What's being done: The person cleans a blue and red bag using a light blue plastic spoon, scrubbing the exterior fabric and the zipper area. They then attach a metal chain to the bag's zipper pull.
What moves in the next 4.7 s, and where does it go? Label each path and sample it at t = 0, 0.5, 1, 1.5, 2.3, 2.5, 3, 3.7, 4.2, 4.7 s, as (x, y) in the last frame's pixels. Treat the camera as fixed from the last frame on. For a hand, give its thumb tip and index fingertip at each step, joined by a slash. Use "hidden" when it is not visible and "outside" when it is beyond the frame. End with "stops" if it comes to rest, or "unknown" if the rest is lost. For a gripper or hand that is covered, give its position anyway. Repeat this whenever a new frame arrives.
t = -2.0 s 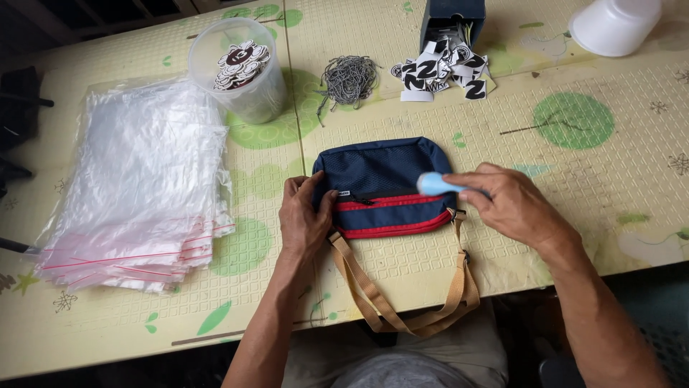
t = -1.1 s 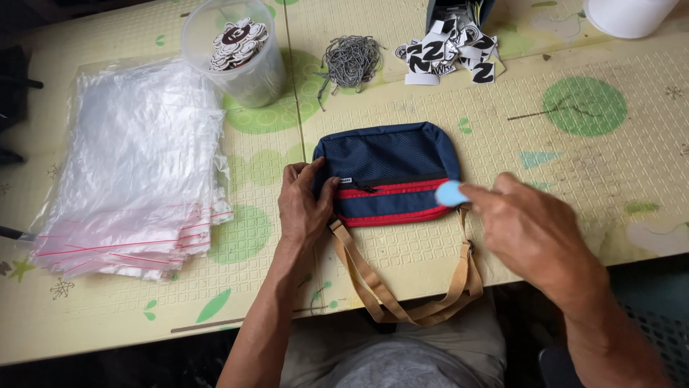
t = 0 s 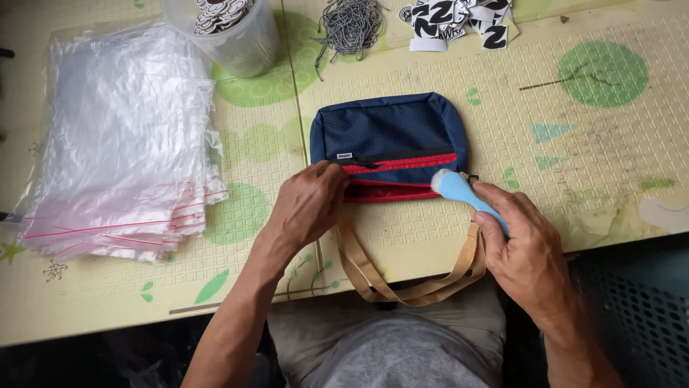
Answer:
light blue spoon-shaped brush: (469, 197) (362, 197) (512, 207) (533, 186) (499, 180) (522, 168) (535, 166) (520, 192) (483, 212) (497, 168)
left hand: (344, 181)/(338, 186) (338, 177)/(341, 178) (339, 178)/(334, 186) (343, 187)/(338, 193) (471, 151)/(481, 145) (469, 148)/(484, 148) (481, 166)/(481, 163) (462, 169)/(454, 167) (471, 170)/(458, 165) (461, 174)/(459, 173)
right hand: (481, 212)/(477, 183) (373, 208)/(363, 198) (527, 234)/(515, 210) (543, 204)/(537, 178) (513, 192)/(505, 173) (527, 184)/(524, 164) (542, 182)/(538, 159) (511, 197)/(516, 207) (476, 226)/(490, 239) (504, 177)/(496, 159)

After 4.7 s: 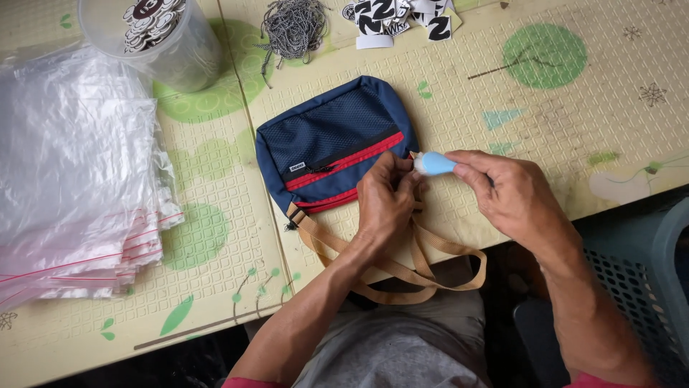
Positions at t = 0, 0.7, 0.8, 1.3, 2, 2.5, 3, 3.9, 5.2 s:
light blue spoon-shaped brush: (448, 165) (449, 168) (463, 144) (448, 146) (453, 165) (462, 165) (444, 173) (330, 198) (312, 217)
left hand: (417, 173)/(414, 172) (416, 176)/(412, 171) (416, 175)/(413, 173) (412, 179)/(411, 180) (416, 177)/(413, 177) (416, 176)/(412, 174) (409, 186)/(414, 169) (304, 223)/(276, 207) (292, 224)/(286, 211)
right hand: (455, 173)/(446, 155) (455, 178)/(448, 157) (475, 153)/(464, 135) (463, 150)/(443, 148) (465, 164)/(455, 159) (471, 165)/(464, 158) (451, 179)/(443, 158) (336, 199)/(322, 189) (318, 215)/(312, 211)

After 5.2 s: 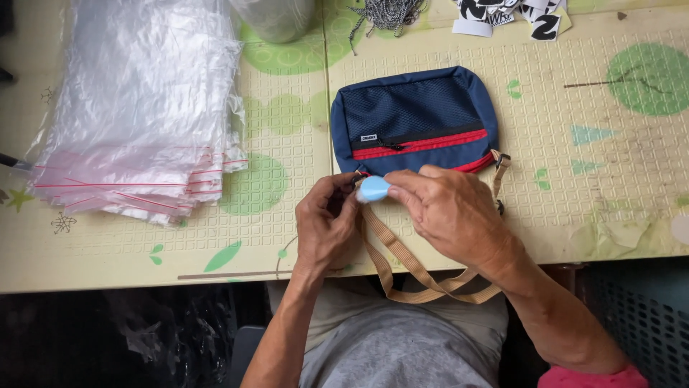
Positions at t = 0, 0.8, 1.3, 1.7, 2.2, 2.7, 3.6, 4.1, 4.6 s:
light blue spoon-shaped brush: (384, 189) (380, 187) (410, 170) (412, 171) (412, 171) (412, 171) (384, 183) (377, 196) (370, 183)
left hand: (359, 192)/(357, 177) (359, 190)/(356, 176) (355, 196)/(370, 182) (339, 197)/(349, 174) (344, 200)/(354, 178) (348, 176)/(351, 175) (345, 169)/(347, 177) (343, 168)/(346, 175) (348, 179)/(352, 179)
right hand: (393, 187)/(384, 183) (390, 189)/(377, 181) (416, 176)/(407, 164) (419, 176)/(410, 164) (419, 177)/(411, 165) (418, 177)/(411, 168) (391, 191)/(382, 178) (383, 197)/(371, 184) (375, 191)/(373, 178)

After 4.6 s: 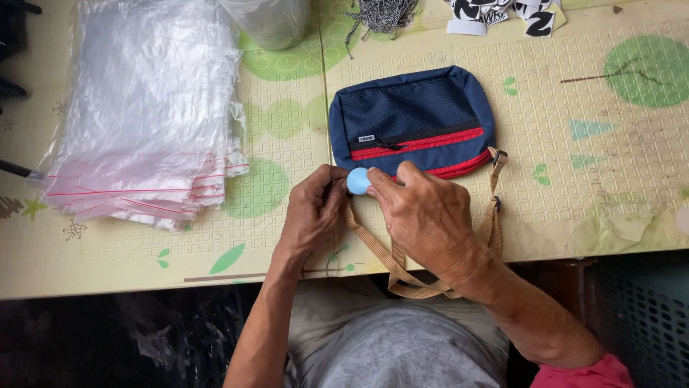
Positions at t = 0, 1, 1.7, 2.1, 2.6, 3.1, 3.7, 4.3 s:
light blue spoon-shaped brush: (368, 183) (391, 174) (360, 178) (366, 174) (368, 226) (370, 164) (352, 88) (402, 76)
left hand: (347, 179)/(352, 180) (362, 200)/(355, 184) (329, 173)/(339, 162) (327, 174)/(337, 164) (326, 173)/(335, 163) (353, 199)/(348, 192) (359, 196)/(350, 189) (340, 96)/(338, 93)
right hand: (373, 190)/(371, 178) (399, 179)/(391, 167) (368, 185)/(361, 174) (373, 181)/(371, 174) (374, 219)/(373, 224) (374, 166)/(365, 154) (357, 91)/(352, 81) (402, 88)/(401, 66)

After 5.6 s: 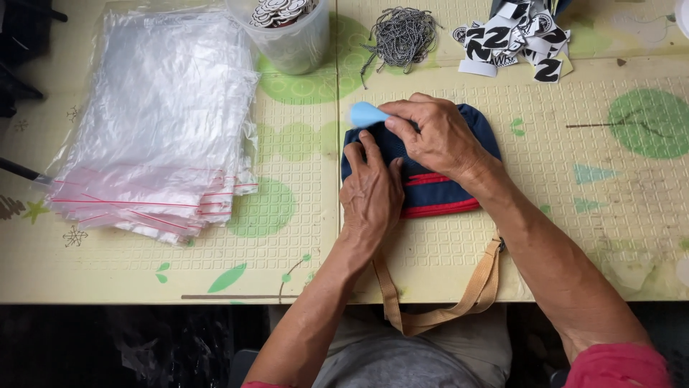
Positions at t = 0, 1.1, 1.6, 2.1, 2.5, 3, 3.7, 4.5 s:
light blue spoon-shaped brush: (380, 115) (520, 97) (482, 104) (498, 166) (440, 193) (493, 157) (555, 162) (616, 174)
left hand: (399, 159)/(365, 133) (475, 122)/(468, 107) (460, 115)/(450, 107) (462, 113)/(457, 109) (457, 112)/(458, 107) (402, 143)/(376, 114) (390, 195)/(365, 127) (378, 232)/(369, 189)
right hand: (387, 116)/(377, 109) (531, 106)/(519, 87) (496, 112)/(481, 102) (514, 176)/(493, 165) (456, 210)/(442, 201) (503, 182)/(498, 141) (571, 177)/(557, 145) (415, 228)/(417, 222)

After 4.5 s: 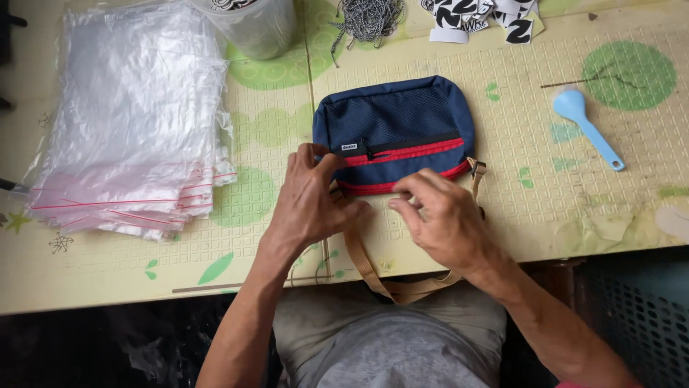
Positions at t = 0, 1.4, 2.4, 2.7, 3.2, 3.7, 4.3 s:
left hand: (358, 208)/(346, 167) (324, 187)/(334, 171) (389, 200)/(391, 199) (380, 203)/(378, 198) (379, 178)/(392, 175) (395, 184)/(397, 175) (404, 183)/(398, 179)
right hand: (393, 200)/(393, 194) (399, 202)/(405, 193) (446, 182)/(436, 184) (445, 181)/(434, 182) (480, 219)/(469, 220) (420, 176)/(431, 176) (442, 162)/(444, 141)

